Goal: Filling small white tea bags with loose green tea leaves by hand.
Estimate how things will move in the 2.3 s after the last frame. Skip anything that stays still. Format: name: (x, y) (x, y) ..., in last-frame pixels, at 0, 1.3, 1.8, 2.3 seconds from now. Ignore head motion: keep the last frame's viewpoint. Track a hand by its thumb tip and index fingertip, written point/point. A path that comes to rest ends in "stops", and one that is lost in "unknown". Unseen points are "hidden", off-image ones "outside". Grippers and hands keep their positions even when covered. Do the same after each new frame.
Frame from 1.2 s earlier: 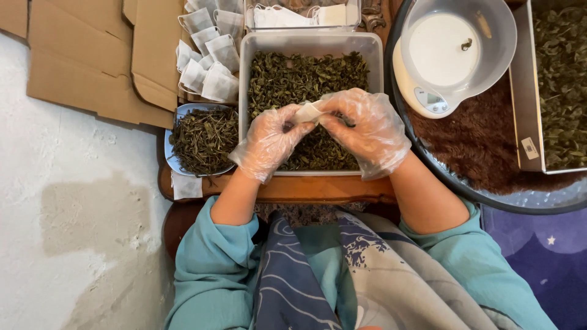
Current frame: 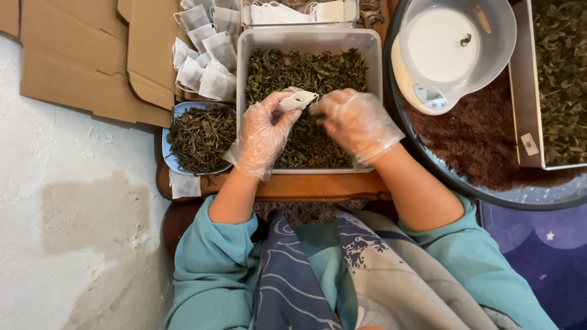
right hand: (324, 120)/(319, 114) (328, 126)/(323, 118) (326, 104)/(330, 104) (324, 121)/(324, 113)

